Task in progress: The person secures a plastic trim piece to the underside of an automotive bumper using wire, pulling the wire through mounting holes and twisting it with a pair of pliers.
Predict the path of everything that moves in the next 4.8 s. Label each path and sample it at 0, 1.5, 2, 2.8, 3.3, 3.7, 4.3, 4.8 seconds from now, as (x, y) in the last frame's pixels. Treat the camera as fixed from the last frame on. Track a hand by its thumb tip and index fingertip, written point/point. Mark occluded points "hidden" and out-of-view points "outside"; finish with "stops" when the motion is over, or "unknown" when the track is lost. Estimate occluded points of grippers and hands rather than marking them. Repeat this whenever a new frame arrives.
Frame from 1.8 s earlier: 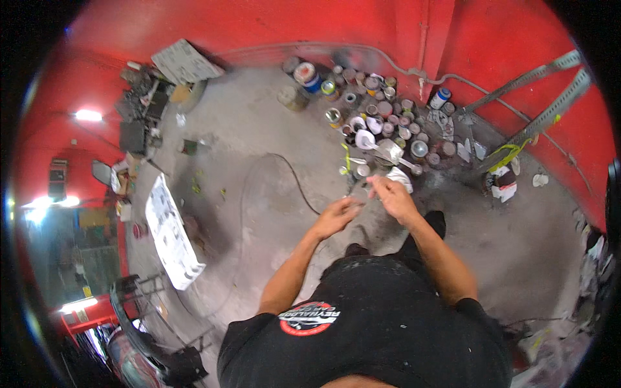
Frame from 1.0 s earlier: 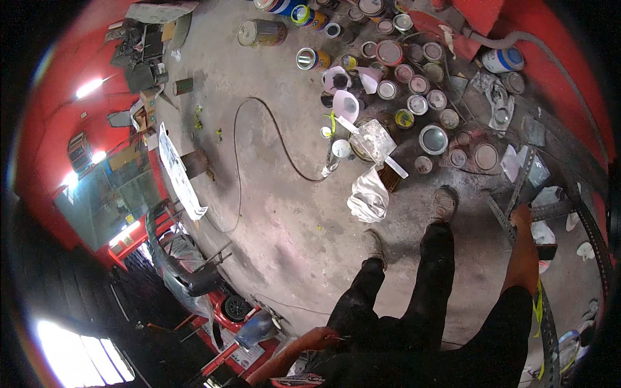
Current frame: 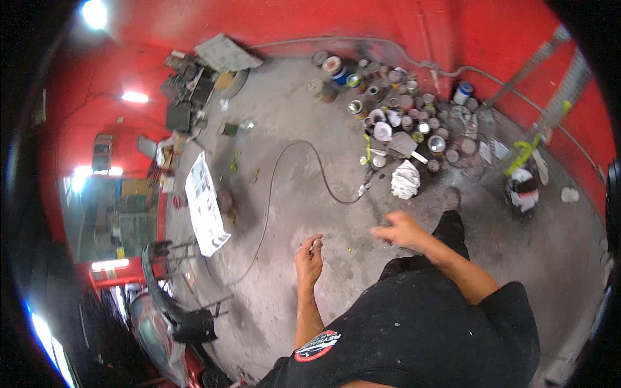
dark long-nose pliers: (382, 231) (420, 280) (412, 276) (401, 272) (403, 283) (394, 300) (406, 298) (402, 281)
thin silver wire: (313, 247) (393, 287) (391, 285) (385, 284) (348, 286) (364, 294) (370, 289) (390, 279)
left hand: (320, 240)/(321, 236) (406, 283)/(410, 278) (401, 281)/(400, 278) (386, 278)/(387, 278) (353, 283)/(362, 281) (366, 290)/(376, 291) (367, 284)/(371, 278) (388, 283)/(391, 267)
right hand: (375, 231)/(384, 234) (427, 292)/(435, 284) (420, 284)/(417, 269) (427, 274)/(410, 268) (437, 290)/(410, 296) (428, 307)/(397, 311) (427, 292)/(421, 310) (417, 291)/(414, 295)

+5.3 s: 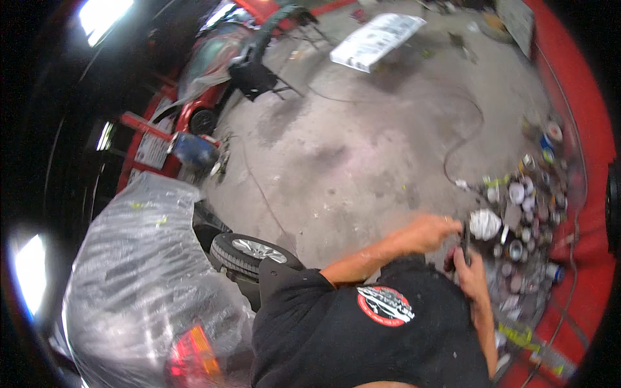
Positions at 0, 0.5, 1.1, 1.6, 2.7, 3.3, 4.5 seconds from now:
dark long-nose pliers: (467, 244) (464, 255) (460, 245) (450, 228) (421, 207) (416, 231) (417, 230)
left hand: (444, 236)/(459, 232) (444, 246)/(452, 242) (445, 237)/(455, 227) (433, 263)/(441, 248) (428, 232)/(428, 212) (415, 231)/(427, 243) (424, 249)/(413, 252)
right hand: (456, 250)/(449, 259) (447, 261)/(452, 266) (445, 252)/(451, 257) (442, 230)/(439, 220) (407, 223)/(418, 217) (435, 239)/(439, 228) (434, 240)/(431, 234)

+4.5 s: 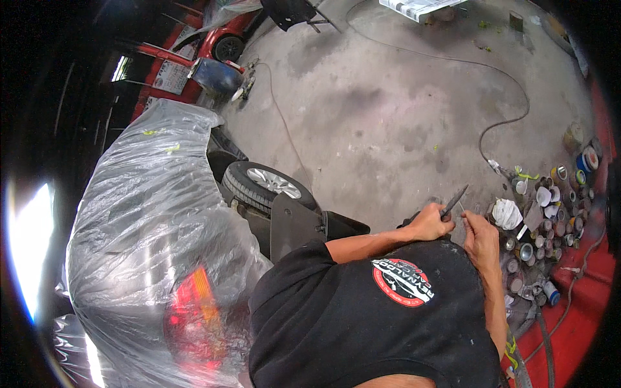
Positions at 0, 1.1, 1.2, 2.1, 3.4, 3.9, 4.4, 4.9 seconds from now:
dark long-nose pliers: (452, 204) (464, 216) (463, 215) (472, 184) (465, 181) (428, 160) (359, 114) (307, 84)
thin silver wire: (464, 213) (479, 225) (478, 225) (499, 243) hidden hidden (373, 137) (320, 92)
left hand: (454, 226)/(442, 225) (455, 217)/(468, 201) (452, 218)/(468, 203) (482, 195)/(488, 187) (469, 169)/(474, 185) (433, 148)/(440, 159) (366, 110)/(374, 116) (303, 87)/(308, 85)
right hand: (469, 222)/(468, 214) (474, 229)/(479, 216) (475, 229)/(482, 215) (500, 252)/(491, 256) (471, 224)/(481, 213) (437, 192)/(434, 174) (364, 127)/(363, 124) (311, 84)/(309, 89)

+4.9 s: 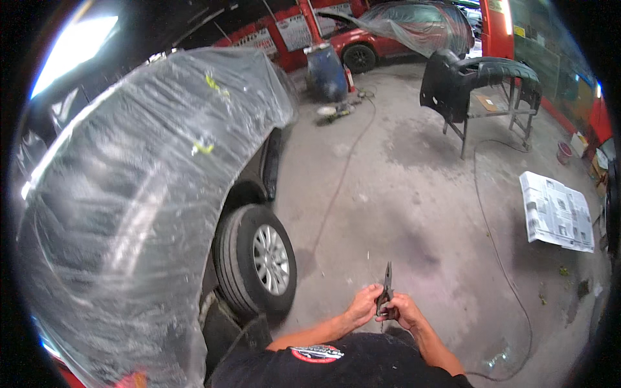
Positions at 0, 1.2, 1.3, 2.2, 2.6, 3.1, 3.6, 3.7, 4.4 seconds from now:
dark long-nose pliers: (385, 289) (401, 97) (399, 93) (388, 59) (393, 50) (426, 48) (447, 53) (451, 56) (460, 63)
thin silver wire: (383, 323) (360, 92) (359, 91) (382, 52) (385, 44) (429, 43) (454, 47) (460, 50) (474, 58)
left hand: (379, 284)/(385, 287) (363, 93)/(366, 97) (362, 92)/(364, 95) (383, 52)/(384, 52) (384, 42)/(385, 43) (428, 42)/(428, 42) (457, 46)/(457, 46) (463, 48)/(463, 50) (475, 58)/(473, 60)
right hand: (388, 301)/(380, 299) (398, 97)/(398, 103) (396, 93)/(397, 99) (387, 58)/(384, 61) (393, 49)/(394, 53) (424, 47)/(423, 50) (444, 52)/(442, 53) (449, 55)/(446, 56) (459, 61)/(457, 63)

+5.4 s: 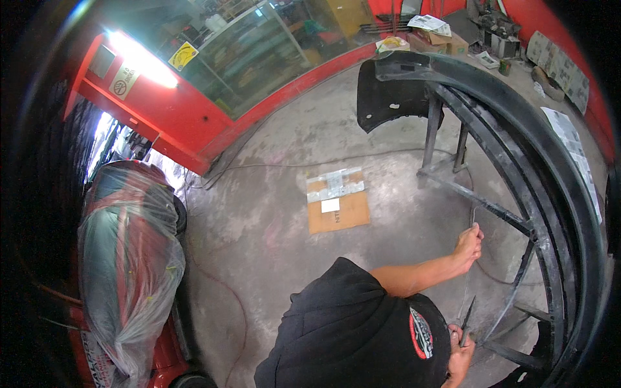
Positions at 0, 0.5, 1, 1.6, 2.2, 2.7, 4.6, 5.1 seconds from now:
dark long-nose pliers: (466, 322) (467, 326) (482, 302) (479, 217) (461, 180) (441, 175) hidden hidden
thin silver wire: (473, 241) (479, 242) (480, 230) (417, 127) (414, 110) hidden (408, 103) (409, 108)
black plastic car bumper: (546, 141) (546, 141) (546, 141) (546, 141) (546, 141) (546, 141) (522, 121) (518, 109)
left hand: (476, 223)/(479, 237) (486, 229)/(485, 246) (483, 215)/(489, 234) (422, 118)/(424, 120) (416, 93)/(419, 95) (412, 97)/(412, 96) (407, 81)/(410, 88) (409, 83)/(411, 90)
right hand: (454, 333)/(453, 330) (457, 333)/(455, 329) (475, 309)/(474, 317) (472, 224)/(474, 231) (457, 186)/(460, 195) (442, 178)/(446, 191) unknown

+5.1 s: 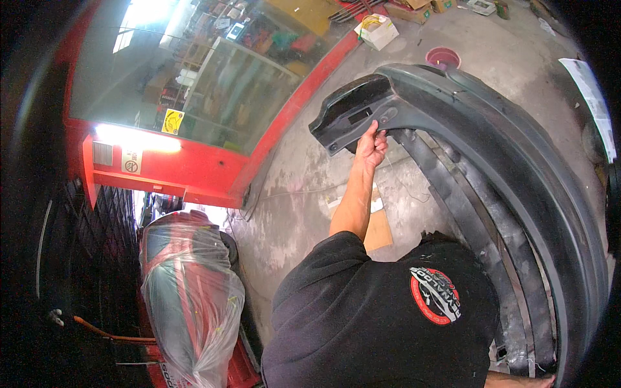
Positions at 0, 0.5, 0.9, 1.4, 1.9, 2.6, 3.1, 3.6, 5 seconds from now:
thin silver wire: (381, 155) (378, 155) (376, 154) (366, 137) (355, 120) (368, 134) (380, 149) (395, 159) hidden
black plastic car bumper: (529, 160) (564, 240) (572, 276) (575, 257) (583, 231) (576, 245) (580, 262) (530, 161) (561, 229)
left hand: (374, 121)/(379, 127) (365, 128)/(369, 127) (363, 113)/(371, 122) (357, 101)/(365, 110) (351, 84)/(362, 94) (365, 98)/(373, 111) (365, 112)/(370, 123) (381, 124)/(391, 129) (381, 123)/(384, 124)

